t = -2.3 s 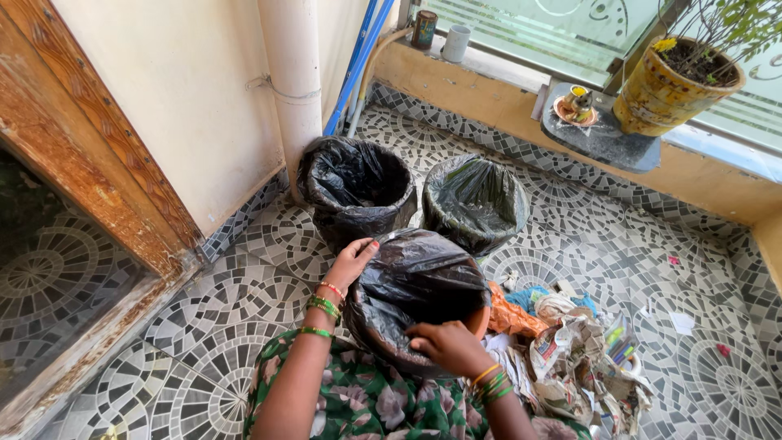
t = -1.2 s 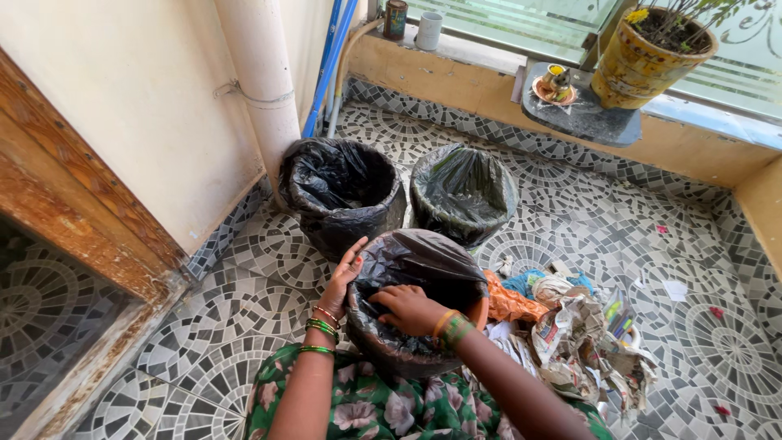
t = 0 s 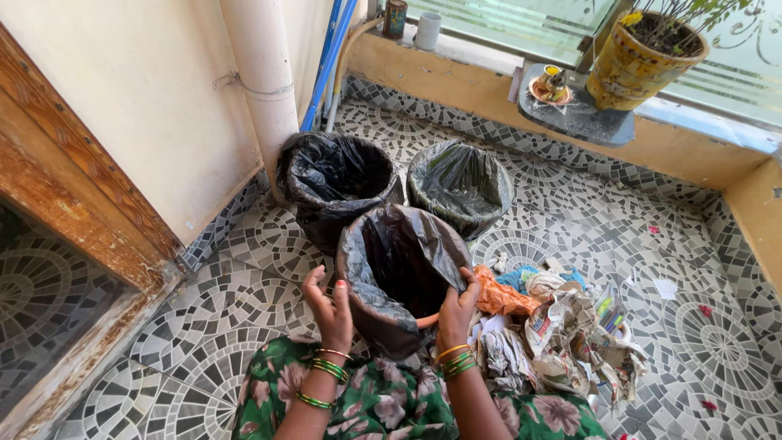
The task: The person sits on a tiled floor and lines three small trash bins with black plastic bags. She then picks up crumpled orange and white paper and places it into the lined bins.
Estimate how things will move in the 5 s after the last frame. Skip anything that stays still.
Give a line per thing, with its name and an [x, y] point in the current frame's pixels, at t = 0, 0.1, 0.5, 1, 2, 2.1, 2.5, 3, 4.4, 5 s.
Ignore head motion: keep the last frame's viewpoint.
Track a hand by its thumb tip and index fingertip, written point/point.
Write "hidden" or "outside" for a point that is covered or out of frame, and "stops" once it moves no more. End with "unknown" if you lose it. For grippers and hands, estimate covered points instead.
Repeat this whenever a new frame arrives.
left hand: [340, 285]/[322, 269] [360, 295]/[329, 280] [391, 329]/[370, 323] [365, 331]/[361, 328] [404, 344]/[402, 334] [399, 352]/[400, 340] [366, 346]/[364, 340] [394, 332]/[384, 311] [384, 368]/[391, 361] [346, 288]/[339, 270]
right hand: [454, 286]/[463, 269] [461, 286]/[468, 277] [450, 318]/[446, 309] [434, 325]/[435, 336] [445, 326]/[448, 321] [441, 327]/[446, 319] [459, 322]/[460, 317] [447, 319]/[449, 308] [421, 326]/[418, 332] [432, 338]/[426, 335]

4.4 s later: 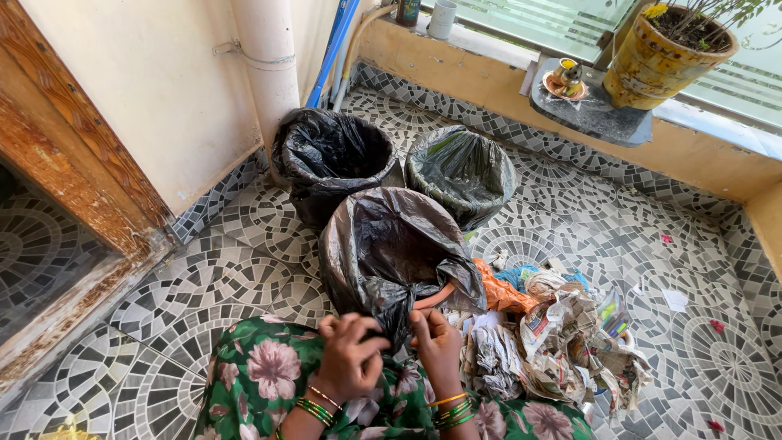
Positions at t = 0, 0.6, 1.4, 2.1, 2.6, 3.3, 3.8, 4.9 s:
left hand: [374, 353]/[381, 347] [341, 270]/[335, 253] [392, 330]/[365, 312] [399, 349]/[391, 330] [404, 331]/[402, 320] [410, 350]/[422, 348] [394, 331]/[394, 320] [405, 329]/[399, 318]
right hand: [415, 315]/[411, 320] [427, 330]/[421, 326] [446, 303]/[454, 301] [451, 312]/[479, 278] [428, 329]/[433, 313] [417, 342]/[423, 320] [399, 338]/[403, 333] [393, 257]/[387, 254]

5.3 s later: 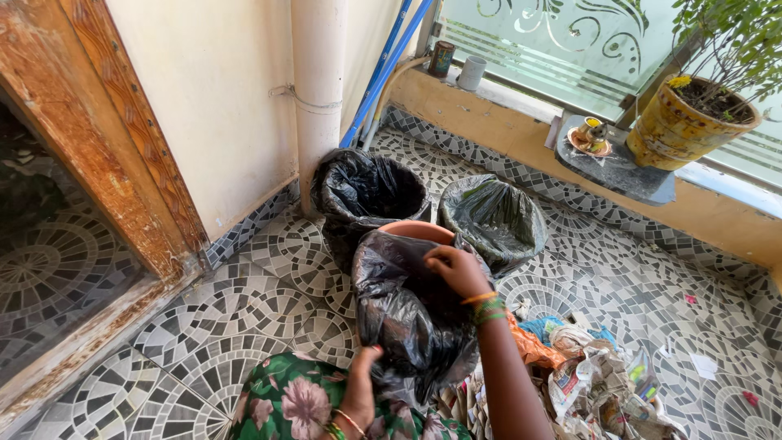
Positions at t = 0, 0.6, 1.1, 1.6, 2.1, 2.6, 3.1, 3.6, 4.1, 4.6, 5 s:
orange plastic trash bin: [413, 299] [415, 324] [411, 343] [416, 341] [420, 344] [422, 345] [420, 310] [427, 306] stops
black plastic bag: [413, 313] [417, 349] [416, 356] [415, 349] [422, 330] [432, 345] [425, 308] [431, 310] [441, 315] [441, 309] [435, 307]
left hand: [370, 348]/[379, 342] [371, 256]/[365, 244] [370, 281]/[367, 277] [360, 261]/[356, 263] [374, 270]/[372, 273] [363, 291]/[362, 291] [352, 287]/[352, 290] [356, 289]/[352, 291] [413, 303]/[411, 273] [453, 373]/[443, 311] [452, 372]/[436, 323]
right hand: [432, 260]/[430, 255] [478, 314]/[462, 284] [467, 304]/[465, 277] [406, 364]/[394, 328] [392, 342]/[376, 327] [426, 439]/[402, 399] [442, 373]/[453, 370] [459, 374]/[470, 352] [518, 361]/[524, 348] [508, 343]/[513, 337] [480, 368]/[489, 346]

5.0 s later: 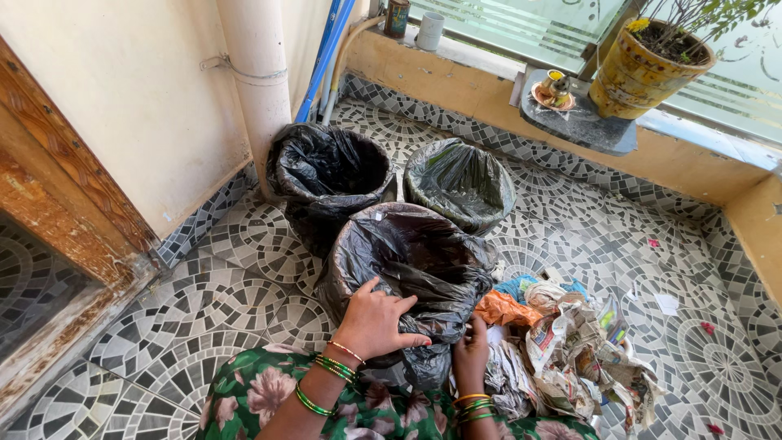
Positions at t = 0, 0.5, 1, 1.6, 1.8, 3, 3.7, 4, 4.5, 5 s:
black plastic bag: [412, 281] [412, 279] [405, 275] [397, 271] [397, 269] [399, 269] [392, 266] [395, 274] stops
left hand: [429, 346]/[412, 298] [428, 346]/[412, 299] [422, 347]/[413, 292] [391, 335]/[317, 274] [389, 339]/[325, 280] [420, 335]/[423, 341] [414, 330]/[419, 329] [417, 338]/[424, 337] [416, 333]/[421, 334] [416, 330]/[427, 327]
right hand: [462, 336]/[469, 314] [460, 332]/[469, 319] [449, 304]/[481, 275] [414, 336]/[458, 301] [415, 335]/[455, 308] [419, 363]/[434, 336] [393, 279]/[387, 264] [381, 278]/[366, 263] [377, 295]/[369, 283] [428, 280]/[416, 271]

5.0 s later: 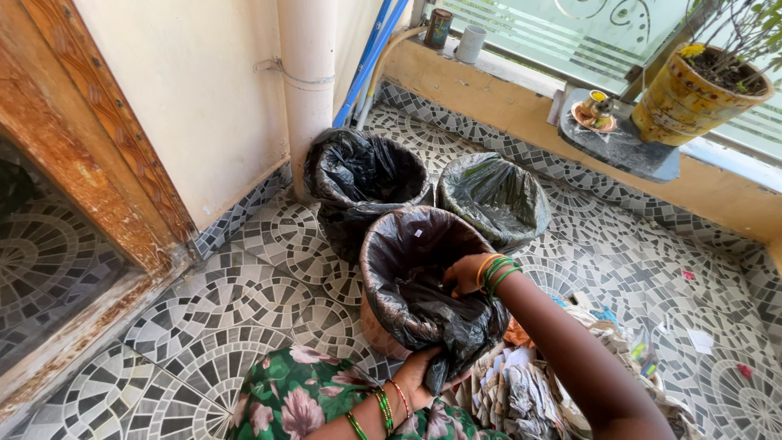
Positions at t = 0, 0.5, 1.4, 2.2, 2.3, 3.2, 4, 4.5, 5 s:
left hand: [445, 346]/[456, 344] [446, 346]/[451, 345] [440, 349]/[442, 345] [416, 366]/[412, 346] [400, 352]/[398, 336] [427, 359]/[425, 351] [433, 374]/[430, 383] [442, 360]/[441, 343] [441, 356]/[445, 344]
right hand: [458, 296]/[446, 285] [459, 265]/[448, 255] [433, 373]/[471, 347] [460, 365]/[467, 345] [463, 361]/[466, 345] [454, 356]/[449, 349] [480, 361]/[489, 367] [440, 378]/[447, 361] [457, 367]/[464, 361]

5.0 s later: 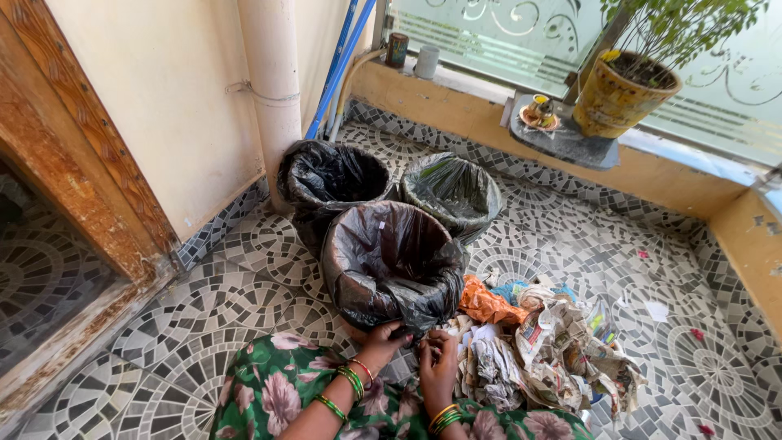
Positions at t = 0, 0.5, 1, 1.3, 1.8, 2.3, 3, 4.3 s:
left hand: [413, 337]/[417, 327] [407, 346]/[409, 342] [360, 350]/[357, 339] [355, 341]/[350, 334] [368, 328]/[364, 319] [390, 352]/[388, 352] [397, 345]/[399, 340] [383, 339]/[376, 326]
right hand: [425, 342]/[431, 336] [428, 341]/[426, 339] [453, 323]/[446, 330] [424, 337]/[437, 336] [446, 335]/[451, 328] [417, 339]/[414, 333] [410, 348]/[413, 347] [396, 337]/[387, 318]

